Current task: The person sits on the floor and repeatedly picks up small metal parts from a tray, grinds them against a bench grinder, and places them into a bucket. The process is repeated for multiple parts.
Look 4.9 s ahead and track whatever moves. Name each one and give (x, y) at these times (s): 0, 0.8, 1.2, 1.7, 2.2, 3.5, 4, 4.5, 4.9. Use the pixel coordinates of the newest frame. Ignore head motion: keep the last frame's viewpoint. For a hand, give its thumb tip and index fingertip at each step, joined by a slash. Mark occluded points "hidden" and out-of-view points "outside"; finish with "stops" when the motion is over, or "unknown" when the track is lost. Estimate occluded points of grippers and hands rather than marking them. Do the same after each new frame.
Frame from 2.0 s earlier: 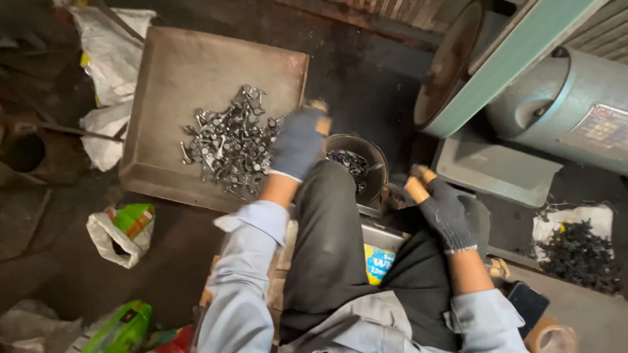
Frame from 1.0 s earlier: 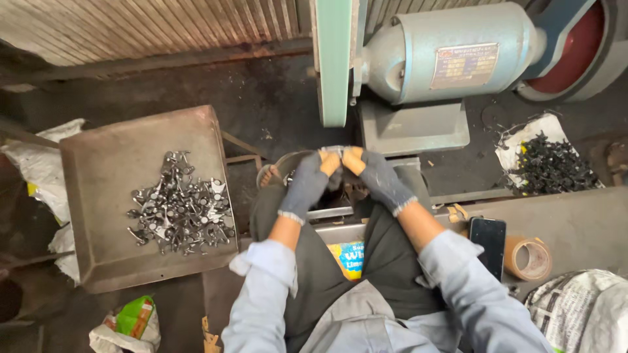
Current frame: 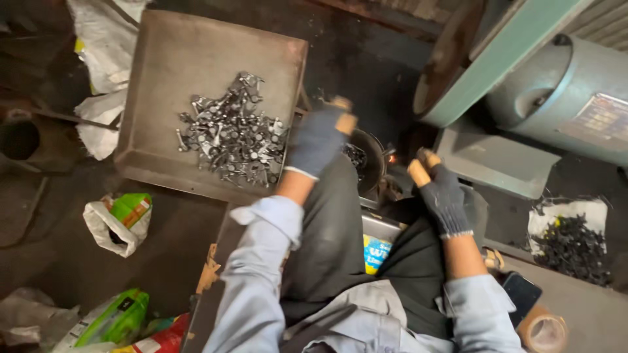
small forked metal part: hidden (397, 184) (404, 177) (409, 131) (433, 134) hidden hidden hidden hidden
small forked metal part: hidden hidden hidden hidden hidden hidden (362, 167) (403, 187) (409, 199)
left hand: (349, 124)/(348, 119) (400, 201)/(398, 186) (401, 185)/(394, 177) (406, 138)/(404, 133) (431, 145)/(429, 139) (276, 124)/(271, 117) (353, 181)/(358, 149) (402, 196)/(404, 191) (399, 220)/(408, 184)
right hand: (413, 164)/(424, 150) (421, 186)/(415, 168) (423, 187)/(408, 176) (417, 135)/(408, 144) (443, 142)/(434, 138) (358, 212)/(364, 188) (372, 195)/(375, 175) (418, 198)/(411, 180) (405, 213)/(416, 195)

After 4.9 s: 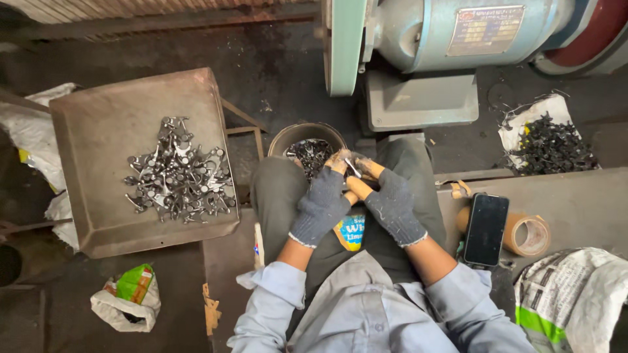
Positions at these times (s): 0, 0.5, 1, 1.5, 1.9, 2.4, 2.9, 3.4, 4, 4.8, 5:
small forked metal part: (352, 167) (354, 175) (345, 116) (349, 128) (367, 212) (365, 225) (346, 246) (329, 269) (316, 263) (380, 236) (375, 232)
left hand: (354, 190)/(346, 154) (357, 192)/(354, 160) (356, 132)/(360, 121) (353, 143)/(357, 120) (378, 237)/(378, 200) (367, 241)/(365, 204) (356, 265)/(343, 218) (332, 281)/(334, 249) (336, 266)/(297, 234) (386, 242)/(377, 216) (389, 240)/(371, 205)
right hand: (350, 181)/(358, 161) (354, 197)/(364, 172) (344, 134)/(334, 116) (347, 152)/(347, 112) (361, 253)/(359, 172) (349, 252)/(370, 184) (350, 253)/(338, 206) (326, 271)/(311, 244) (331, 281)/(312, 263) (385, 237)/(364, 233) (389, 242)/(368, 210)

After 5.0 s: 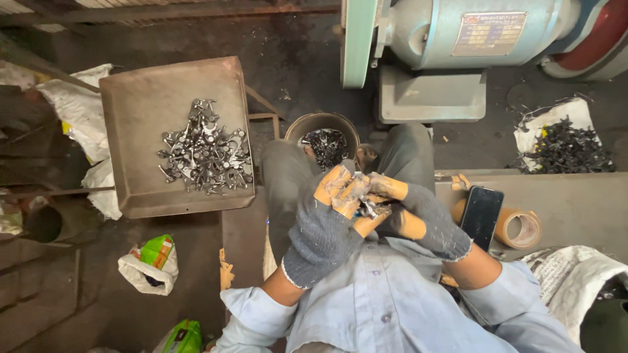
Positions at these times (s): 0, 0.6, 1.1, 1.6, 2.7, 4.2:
small forked metal part: (368, 207) (389, 199) (401, 211) (380, 224) (352, 109) (372, 176)
left hand: (379, 214)/(364, 182) (381, 210)/(379, 183) (394, 212)/(399, 221) (376, 233)/(377, 216) (353, 117)/(358, 117) (368, 183)/(367, 169)
right hand: (379, 216)/(365, 190) (388, 215)/(383, 182) (415, 208)/(402, 186) (389, 220)/(378, 205) (362, 114)/(353, 117) (375, 176)/(372, 151)

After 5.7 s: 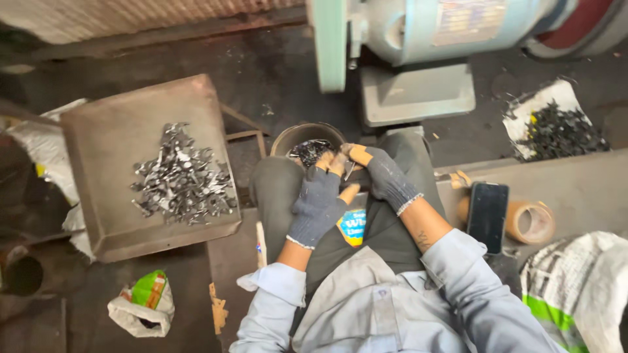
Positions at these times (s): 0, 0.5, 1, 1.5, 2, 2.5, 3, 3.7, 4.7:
small forked metal part: (348, 167) (344, 140) (335, 102) (345, 98) hidden hidden hidden hidden hidden
small forked metal part: hidden hidden hidden hidden hidden (281, 143) (355, 168) (334, 99) hidden
left hand: (354, 182)/(338, 153) (345, 149)/(349, 144) (335, 108)/(333, 107) (348, 107)/(344, 115) (208, 135)/(208, 137) (267, 148)/(263, 137) (358, 183)/(353, 161) (337, 106)/(342, 105) (233, 133)/(235, 128)
right hand: (349, 150)/(339, 150) (357, 146)/(350, 138) (342, 100)/(335, 108) (352, 104)/(350, 103) (319, 190)/(319, 168) (305, 172)/(312, 134) (351, 150)/(339, 152) (341, 102)/(334, 108) (345, 141)/(351, 122)

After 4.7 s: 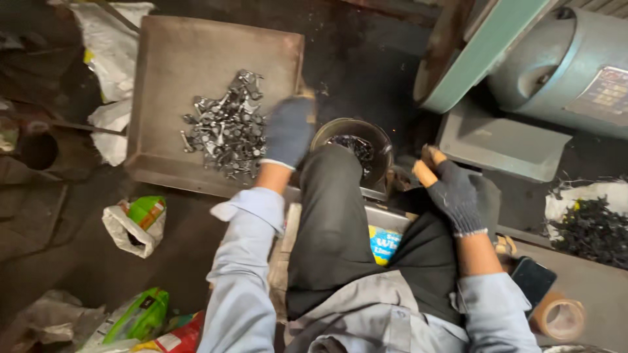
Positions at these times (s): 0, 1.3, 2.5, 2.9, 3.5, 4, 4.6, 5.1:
small forked metal part: hidden hidden hidden hidden (387, 152) (419, 116) (421, 120) hidden
left hand: (308, 109)/(311, 105) (409, 125)/(405, 124) (284, 125)/(279, 118) (283, 132)/(280, 126) (383, 163)/(382, 146) (419, 123)/(422, 131) (422, 122)/(423, 125) (275, 139)/(274, 136)
right hand: (416, 165)/(427, 147) (424, 120)/(410, 129) (360, 205)/(366, 183) (366, 213)/(372, 195) (400, 160)/(387, 152) (428, 123)/(414, 128) (433, 122)/(423, 132) (392, 180)/(404, 159)

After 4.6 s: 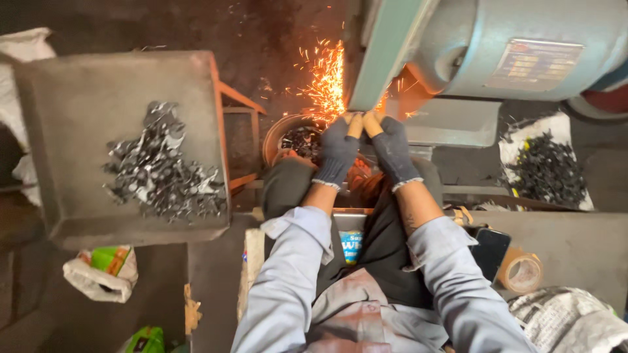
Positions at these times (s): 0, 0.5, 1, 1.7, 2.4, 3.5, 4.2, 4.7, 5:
small forked metal part: hidden hidden (240, 154) (328, 174) (362, 134) (351, 110) (361, 111) hidden hidden
left hand: (359, 115)/(361, 116) (210, 169)/(209, 165) (220, 149)/(212, 143) (323, 180)/(322, 170) (363, 146)/(367, 147) (351, 119)/(353, 119) (359, 123)/(352, 121) (220, 153)/(218, 150) (207, 158)/(201, 145)
right hand: (369, 114)/(362, 125) (339, 186)/(348, 159) (317, 205)/(320, 177) (341, 180)/(338, 160) (374, 146)/(358, 141) (359, 114)/(350, 120) (368, 122)/(373, 114) (327, 214)/(330, 186) (331, 218)/(336, 193)

